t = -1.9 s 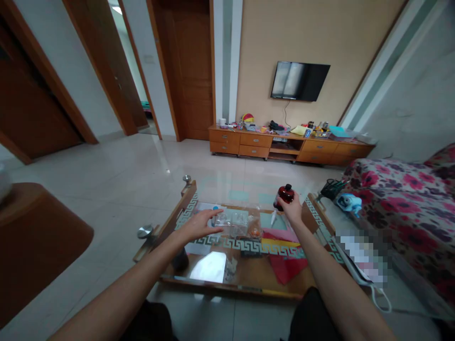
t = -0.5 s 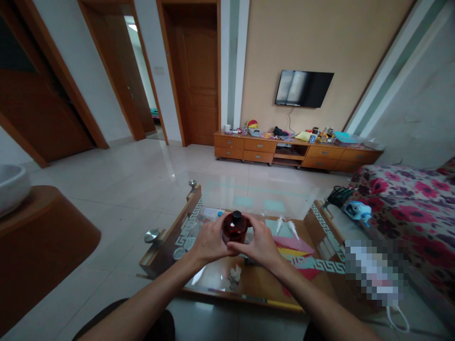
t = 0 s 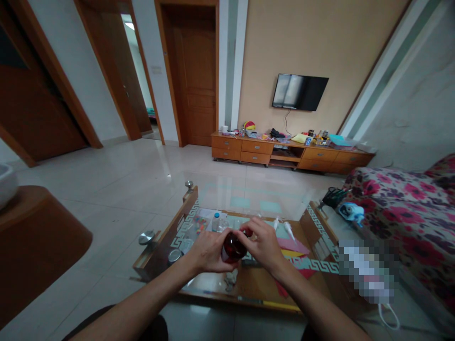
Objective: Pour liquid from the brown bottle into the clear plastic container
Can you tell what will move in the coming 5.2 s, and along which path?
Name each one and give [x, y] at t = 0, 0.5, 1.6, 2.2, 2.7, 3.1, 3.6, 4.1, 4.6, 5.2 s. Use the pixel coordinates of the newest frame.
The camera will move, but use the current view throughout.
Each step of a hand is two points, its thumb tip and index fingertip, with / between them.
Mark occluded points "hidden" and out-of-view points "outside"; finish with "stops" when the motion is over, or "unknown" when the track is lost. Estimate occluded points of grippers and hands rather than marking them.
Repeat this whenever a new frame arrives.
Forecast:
brown bottle: [233, 247] [235, 246] [223, 237] [198, 214] [203, 216] [205, 216] [208, 217] [210, 219] stops
small black bottle cap: [246, 233] [248, 236] [258, 223] [263, 236] stops
left hand: [236, 264]/[233, 237] [238, 264]/[236, 236] [226, 252]/[226, 224] [202, 226]/[200, 205] [206, 227]/[206, 206] [205, 229]/[207, 209] [205, 229]/[210, 209] [208, 227]/[215, 208] stops
right hand: [236, 234]/[240, 231] [245, 242]/[245, 236] [258, 229]/[257, 220] [263, 238]/[257, 230] [262, 243]/[260, 236] [259, 228]/[256, 224] [255, 228]/[253, 221] stops

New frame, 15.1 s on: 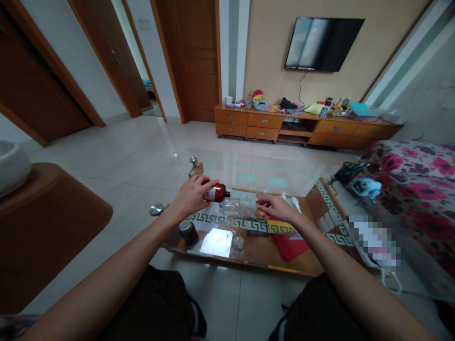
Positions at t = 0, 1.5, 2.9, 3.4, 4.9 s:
brown bottle: [216, 192] [215, 192] [277, 184] [273, 192] [267, 193]
left hand: [211, 200]/[220, 182] [213, 202]/[218, 183] [266, 206]/[264, 178] [246, 210]/[245, 189] [245, 212]/[244, 194]
right hand: [258, 208]/[256, 205] [259, 207]/[255, 205] [272, 197]/[280, 173] [277, 203]/[273, 181] [277, 201]/[266, 182]

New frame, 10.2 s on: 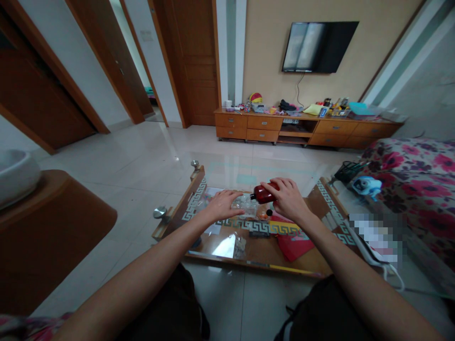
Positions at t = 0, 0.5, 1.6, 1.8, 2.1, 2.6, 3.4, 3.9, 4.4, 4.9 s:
right hand: [277, 199]/[262, 183] [276, 199]/[263, 184] [277, 200]/[262, 183] [277, 199]/[262, 183] [277, 199]/[262, 183] [277, 200]/[262, 183] [276, 197]/[260, 182] [274, 197]/[259, 182] [271, 196]/[258, 183] [264, 192]/[253, 185]

